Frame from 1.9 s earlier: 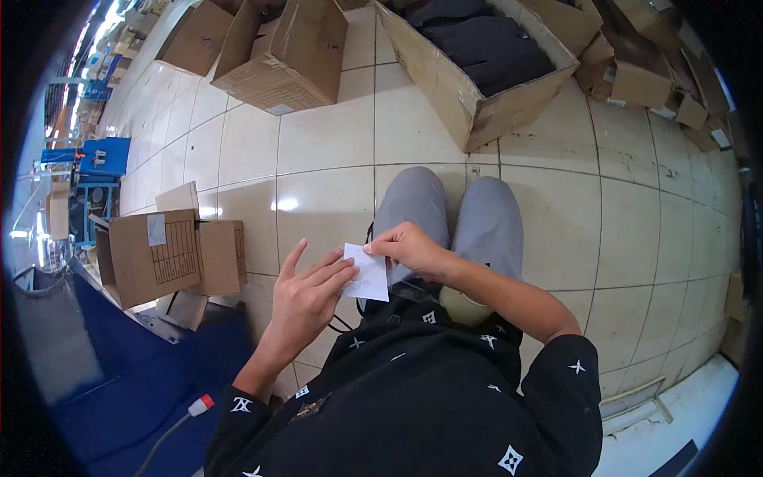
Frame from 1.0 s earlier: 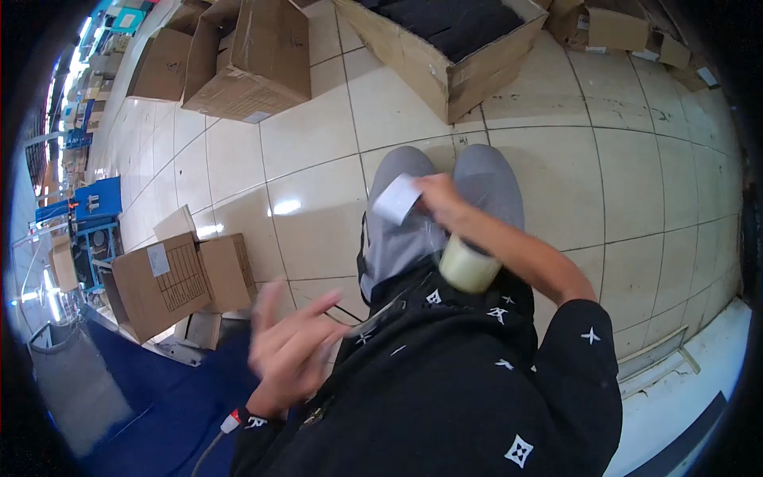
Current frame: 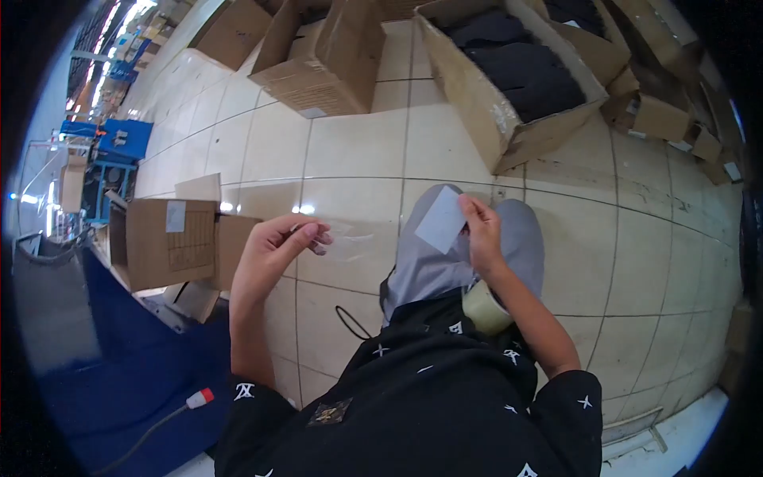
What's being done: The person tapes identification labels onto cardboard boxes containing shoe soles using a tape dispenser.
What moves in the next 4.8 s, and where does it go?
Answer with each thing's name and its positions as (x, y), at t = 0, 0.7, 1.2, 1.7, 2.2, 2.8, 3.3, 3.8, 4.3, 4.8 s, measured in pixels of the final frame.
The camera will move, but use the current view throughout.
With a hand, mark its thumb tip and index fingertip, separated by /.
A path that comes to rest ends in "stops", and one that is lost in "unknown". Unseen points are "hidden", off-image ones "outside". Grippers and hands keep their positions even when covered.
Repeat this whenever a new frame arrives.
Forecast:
white paper label: (441, 219) (457, 221) (463, 226) (455, 225) (450, 213) (463, 219) (464, 253) (490, 237) (510, 250) (506, 249)
roll of clear packing tape: (486, 308) (493, 310) (487, 295) (478, 286) (484, 290) (500, 306) (506, 306) (500, 303) (500, 308) (496, 307)
scrap of clear tape: (348, 242) (366, 229) hidden hidden hidden hidden hidden hidden hidden hidden
left hand: (316, 227)/(327, 225) (357, 220)/(355, 217) (353, 239)/(341, 237) (327, 234)/(298, 236) (470, 265)/(477, 256) (463, 255)/(476, 257) (462, 260)/(473, 256) (467, 265)/(474, 260) (481, 276)/(489, 273) (483, 282)/(489, 280)
right hand: (462, 199)/(453, 204) (480, 202)/(470, 207) (481, 203)/(473, 210) (471, 202)/(463, 208) (472, 192)/(461, 201) (504, 200)/(491, 203) (497, 248)/(470, 224) (498, 246)/(496, 230) (530, 238)/(526, 233) (519, 238)/(516, 232)

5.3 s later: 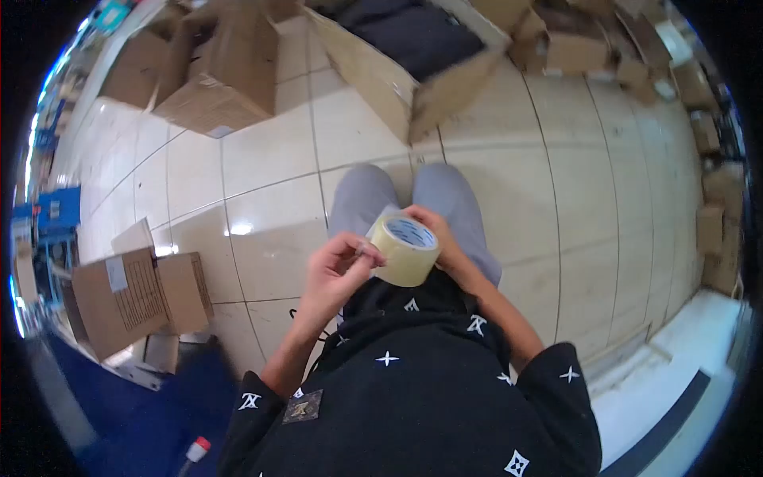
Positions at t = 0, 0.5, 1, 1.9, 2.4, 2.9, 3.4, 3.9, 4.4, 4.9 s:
white paper label: (387, 215) (294, 257) (300, 263) (387, 66) (325, 107) (191, 120) (250, 74) (255, 163) (172, 90) hidden
roll of clear packing tape: (403, 249) (361, 318) (291, 386) (226, 230) (279, 238) (211, 253) (308, 147) (409, 218) (317, 73) hidden
left hand: (368, 255)/(372, 250) (377, 292)/(378, 286) outside/(330, 474) outside outside unknown
right hand: (405, 216)/(398, 212) (322, 250)/(315, 247) (319, 252)/(314, 255) (404, 14)/outside (355, 65)/(340, 52) (474, 44)/(414, 35) (343, 200)/(346, 161) (431, 256)/(432, 219) (334, 100)/(347, 55) unknown

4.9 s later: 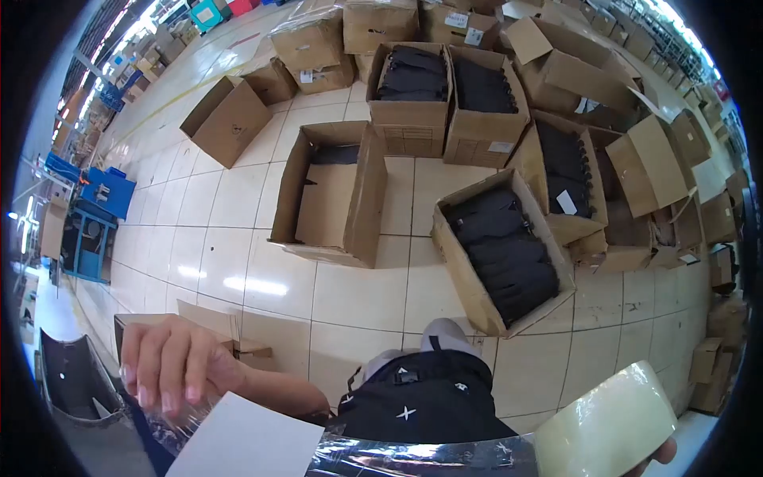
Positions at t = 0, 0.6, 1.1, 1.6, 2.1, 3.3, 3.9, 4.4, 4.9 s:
white paper label: (248, 444) (389, 112) (305, 205) (285, 365) (440, 304) (469, 280) (478, 273) stops
roll of clear packing tape: (606, 427) (496, 267) (448, 302) (377, 433) (431, 447) (436, 316) (468, 303) (458, 304) (436, 352)
left hand: (130, 386)/(132, 371) (281, 68)/(292, 71) (210, 171)/(217, 178) (252, 279)/(264, 289) (393, 222)/(398, 222) (452, 252)/(453, 251) (458, 249)/(461, 249) (451, 269)/(453, 272) (441, 262)/(444, 269)
right hand: (547, 429)/(605, 418) (492, 278)/(475, 241) (405, 322)/(407, 301) (347, 447)/(350, 437) (406, 447)/(416, 441) (423, 306)/(433, 302) (456, 294)/(460, 290) (445, 301)/(452, 297) (427, 343)/(436, 339)

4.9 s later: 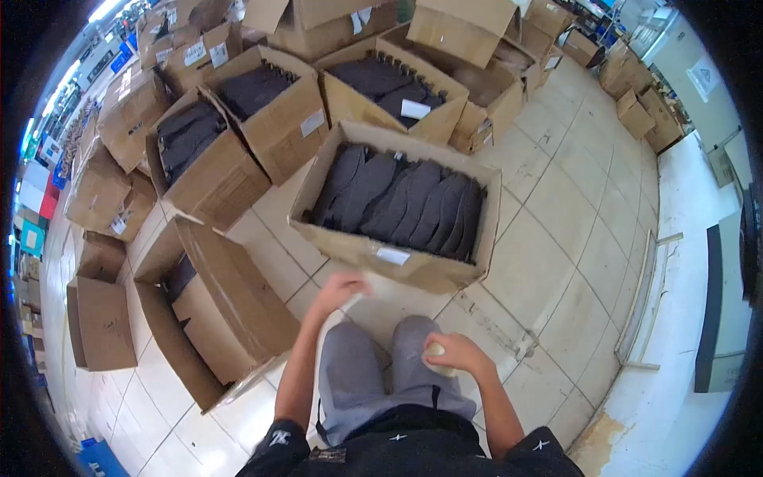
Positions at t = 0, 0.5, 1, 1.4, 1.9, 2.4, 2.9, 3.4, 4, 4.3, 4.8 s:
white paper label: (392, 255) (392, 255) (392, 248) (390, 249) (391, 248) (397, 246) (401, 256) (405, 266) (359, 259) hidden hidden
roll of clear packing tape: (442, 358) (402, 327) (394, 273) (423, 286) (435, 281) (442, 276) (489, 320) (503, 333) (519, 347) (438, 280) (406, 238)
cardboard box of dark soles: (397, 205) (397, 205) (399, 200) (400, 199) (401, 202) (403, 200) (403, 205) (399, 206) (389, 207) (342, 216) (300, 219)
left hand: (354, 278)/(363, 281) (301, 255)/(294, 239) (321, 222)/(319, 225) (316, 222)/(316, 227) (317, 223)/(315, 227) (322, 225)/(321, 228) (338, 234)/(336, 228) (409, 260)/(405, 256) (444, 301)/(441, 292) (314, 331)/(310, 324) (311, 315)/(277, 274)
right hand: (425, 360)/(429, 347) (383, 345)/(383, 337) (377, 299)/(377, 294) (398, 304)/(397, 296) (411, 302)/(411, 295) (418, 296)/(421, 290) (474, 339)/(478, 333) (495, 439)/(494, 439) (524, 334)/(526, 332) (449, 266)/(454, 264) (414, 219)/(418, 220)

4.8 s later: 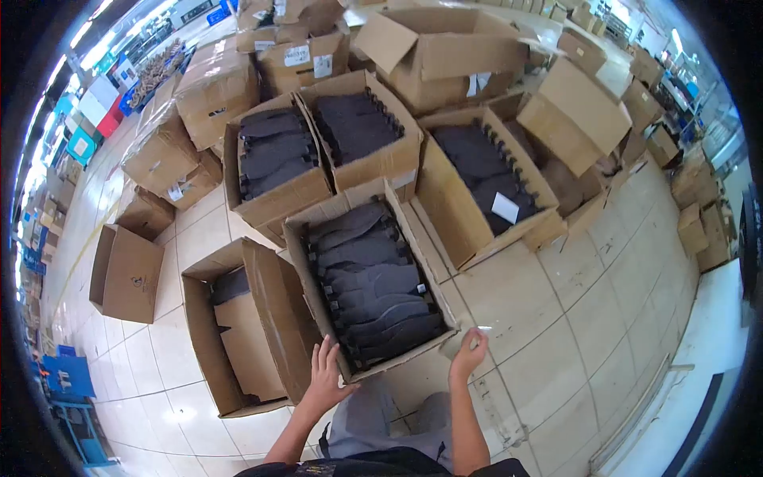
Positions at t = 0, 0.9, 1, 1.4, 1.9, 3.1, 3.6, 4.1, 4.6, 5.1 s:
roll of clear packing tape: (459, 343) hidden hidden hidden outside outside outside outside outside outside
cardboard box of dark soles: (483, 181) (483, 181) (489, 189) (513, 222) (553, 346) (544, 349) stops
white paper label: (505, 207) (505, 207) (505, 207) (538, 255) (589, 372) (579, 396) (579, 396) (576, 385) (575, 427) (445, 472)

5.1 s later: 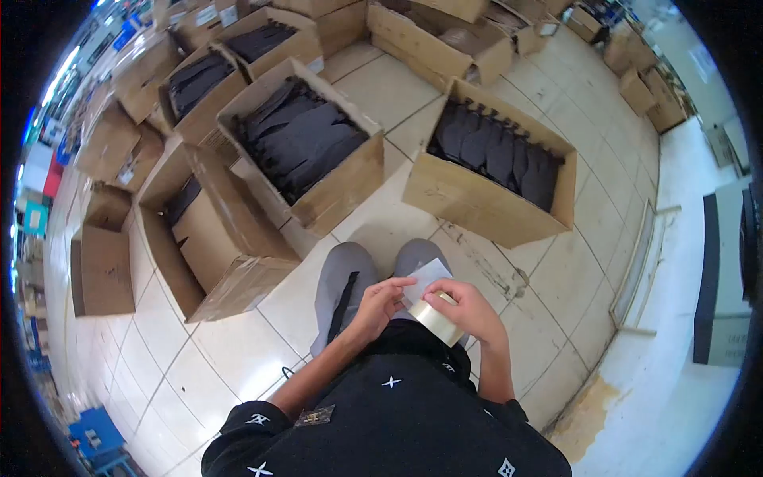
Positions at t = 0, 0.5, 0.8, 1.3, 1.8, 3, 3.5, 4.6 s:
roll of clear packing tape: (438, 320) (416, 313) (418, 322) (411, 314) (418, 318) (416, 329) (421, 328) (424, 312)
white paper label: (427, 281) (408, 272) (404, 269) (400, 258) (401, 267) (402, 279) (401, 269) (390, 283)
left hand: (398, 284)/(412, 280) (394, 276)/(396, 271) (387, 273)/(390, 268) (382, 262)/(384, 258) (370, 257)/(388, 267) (377, 282)/(396, 288) (387, 280)/(398, 279) (397, 328)/(394, 289)
right hand: (430, 299)/(428, 298) (405, 291)/(411, 286) (398, 296)/(434, 259) (394, 296)/(431, 272) (404, 300)/(409, 298) (393, 322)/(395, 309) (401, 320)/(391, 291) (415, 304)/(421, 276)

